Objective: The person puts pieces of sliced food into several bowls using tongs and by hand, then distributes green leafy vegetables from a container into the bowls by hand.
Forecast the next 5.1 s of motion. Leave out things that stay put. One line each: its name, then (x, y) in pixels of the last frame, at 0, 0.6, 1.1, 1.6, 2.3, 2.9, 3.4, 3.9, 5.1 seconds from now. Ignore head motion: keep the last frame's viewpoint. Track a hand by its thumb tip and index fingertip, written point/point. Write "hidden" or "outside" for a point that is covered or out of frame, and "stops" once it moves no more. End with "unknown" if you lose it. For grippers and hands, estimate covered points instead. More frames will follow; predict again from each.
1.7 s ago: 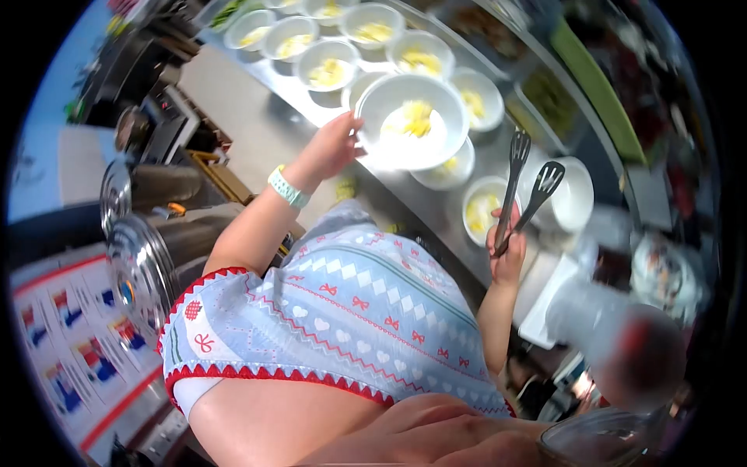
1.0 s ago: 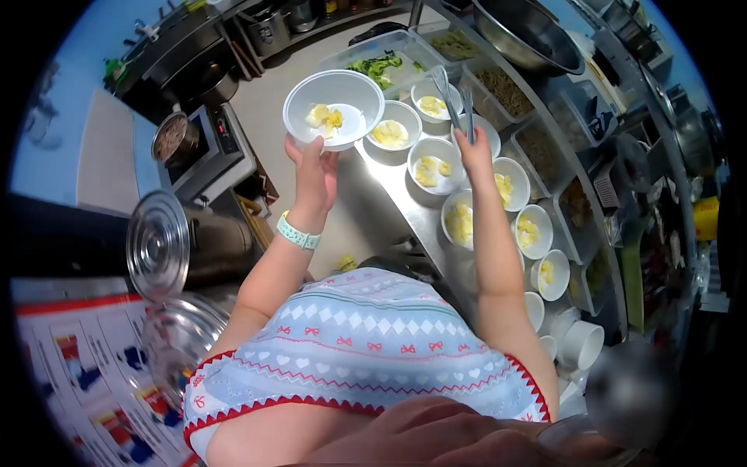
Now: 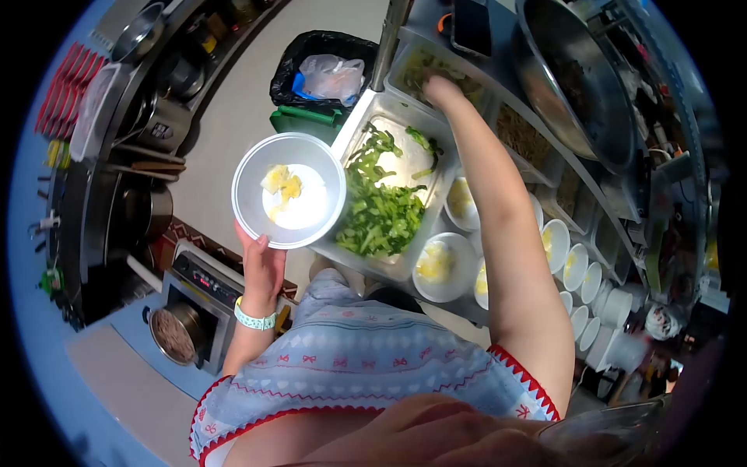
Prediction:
white plastic bowl: (288, 190) (275, 91) (343, 71) (504, 188) (592, 278) (610, 303) (609, 322) stops
slotted tongs: (423, 68) (409, 67) (399, 48) hidden hidden hidden hidden hidden hidden
clear rectangular container of greens: (388, 187) (388, 187) (388, 187) (388, 187) (388, 187) (388, 187) (388, 187) (388, 187) (463, 228)
bunch of yellow food slices: hidden hidden (357, 103) (457, 194) hidden hidden hidden hidden hidden
left hand: (259, 235)/(247, 201) (256, 136)/(255, 114) (333, 129)/(335, 99) (445, 185)/(448, 156) (553, 311)/(551, 286) (626, 383)/(636, 385) (507, 345)/(513, 339) (457, 316)/(458, 308) (413, 254)/(406, 251)
right hand: (426, 81)/(426, 76) (416, 41)/(422, 36) (393, 108)/(398, 90) (463, 202)/(463, 192) (565, 318)/(565, 311) (598, 308)/(596, 305) (598, 322)/(596, 319) (525, 296)/(526, 285) (534, 260)/(538, 250)

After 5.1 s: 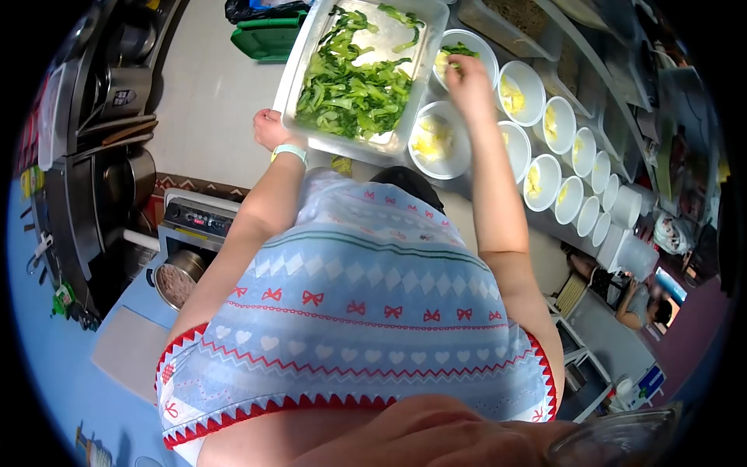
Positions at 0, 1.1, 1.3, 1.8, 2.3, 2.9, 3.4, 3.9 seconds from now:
clear rectangular container of greens: (362, 72) (346, 72) (345, 72) (344, 73) (344, 65) stops
handful of leafy greens: hidden (457, 129) (431, 135) (423, 131) (425, 131) (425, 131) (425, 131) (417, 128)
right hand: (438, 73)/(442, 59) (461, 134)/(466, 117) (454, 141)/(457, 126) (434, 139)/(434, 133) (435, 86)/(440, 94) (460, 84)/(459, 82) (443, 138)/(443, 129) (425, 148)/(420, 132)

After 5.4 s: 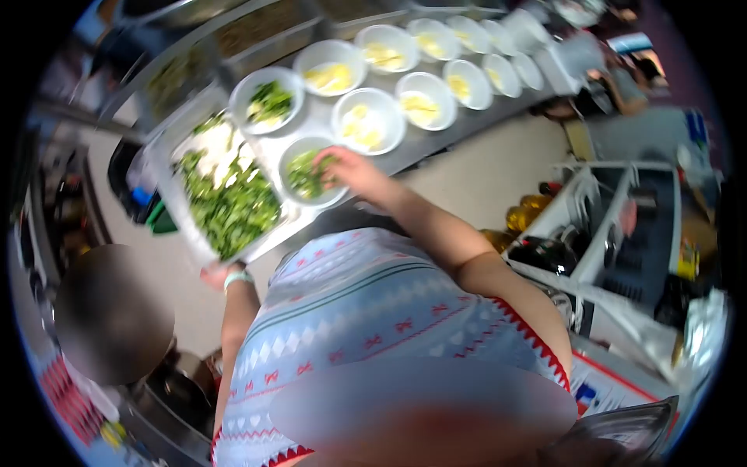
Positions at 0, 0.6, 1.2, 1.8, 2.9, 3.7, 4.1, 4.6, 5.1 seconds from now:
clear rectangular container of greens: (219, 181) (233, 179) (234, 176) (255, 170) (243, 172) (231, 179) (222, 193) (214, 202) (216, 199)
handful of leafy greens: (308, 174) (289, 216) stops
handful of leafy greens: hidden (340, 81) (286, 120) stops
handful of leafy greens: hidden hidden hidden hidden (238, 207) (238, 178) (333, 59) (320, 84) (320, 84)
left hand: (214, 262)/(206, 264) (223, 263)/(219, 267) (225, 263)/(221, 268) (234, 258)/(234, 259) (229, 256)/(227, 260) (225, 263)/(220, 269) (216, 274)/(211, 279) (212, 284)/(206, 288) (211, 282)/(205, 287)
right hand: (326, 167)/(317, 163) (382, 50)/(370, 42) (367, 77)/(360, 71) (268, 223)/(241, 210) (251, 212)/(237, 205) (244, 178)/(234, 164) (337, 61)/(331, 46) (356, 62)/(347, 56) (349, 91)/(344, 78)

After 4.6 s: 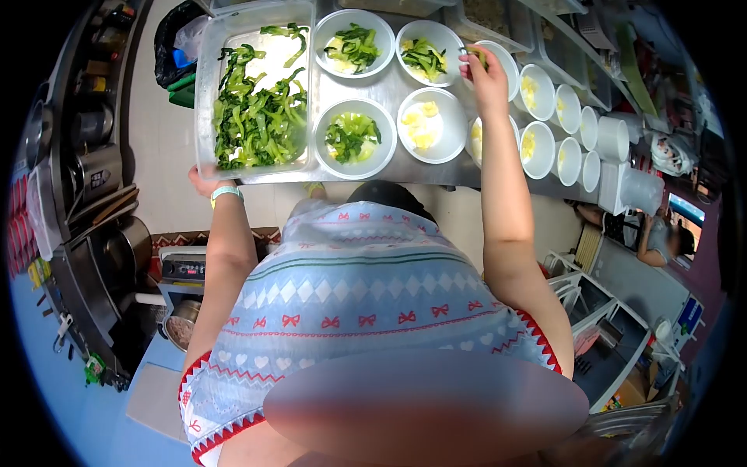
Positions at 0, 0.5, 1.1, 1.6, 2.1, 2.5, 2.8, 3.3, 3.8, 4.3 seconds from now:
clear rectangular container of greens: (257, 93) (261, 92) (264, 94) (261, 94) (276, 93) (291, 95) (315, 92) (315, 89) (288, 93) (270, 96)
handful of leafy greens: (428, 56) (428, 56) (443, 57) (427, 54) (432, 48) (478, 65) stops
handful of leafy greens: hidden hidden hidden hidden hidden hidden hidden (324, 96) (451, 111) (428, 119)
left hand: (208, 166)/(200, 166) (209, 163)/(200, 165) (212, 165)/(205, 166) (211, 165)/(204, 166) (222, 162)/(215, 164) (235, 157)/(231, 157) (247, 152)/(245, 153) (250, 150)/(248, 151) (233, 155)/(226, 159) (216, 160)/(211, 164)
right hand: (470, 58)/(465, 49) (445, 76)/(448, 63) (459, 61)/(462, 56) (446, 55)/(449, 45) (422, 58)/(429, 53) (363, 97)/(349, 80) (314, 127)/(308, 92) (329, 99)/(321, 84) (459, 124)/(465, 103) (440, 127)/(437, 118)

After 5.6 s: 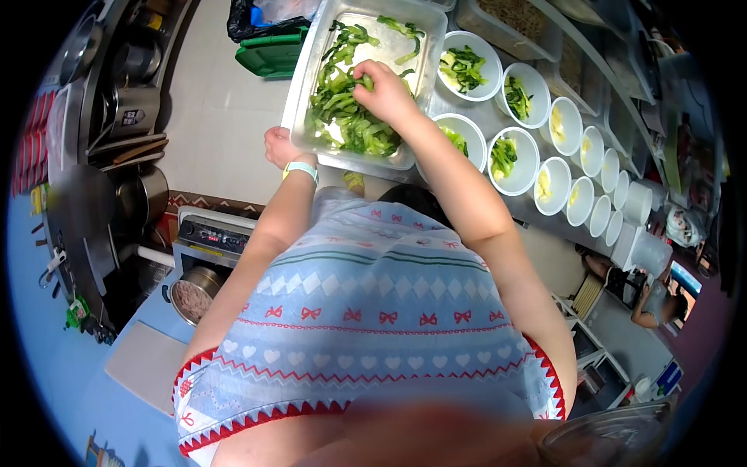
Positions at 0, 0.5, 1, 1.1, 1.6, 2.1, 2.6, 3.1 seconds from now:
clear rectangular container of greens: (366, 84) (364, 78) (328, 66) (324, 67) (306, 68) (256, 75) stops
handful of leafy greens: (354, 85) (356, 107) (318, 87) (317, 84) (470, 82) (519, 96) (525, 98) (525, 98)
small bunch of leafy greens: hidden hidden hidden hidden hidden hidden (568, 118) (511, 164)
left hand: (284, 131)/(282, 132) (288, 130)/(285, 131) (263, 126)/(255, 124) (258, 127)/(248, 124) (245, 132)/(240, 133) (201, 143)/(203, 146) (205, 141)/(206, 143) (213, 145)/(208, 145)
right hand: (355, 97)/(351, 82) (361, 115)/(354, 101) (329, 107)/(320, 92) (327, 103)/(321, 85) (480, 96)/(484, 70) (531, 99)/(527, 84) (581, 124)/(577, 116) (526, 173)/(524, 164)

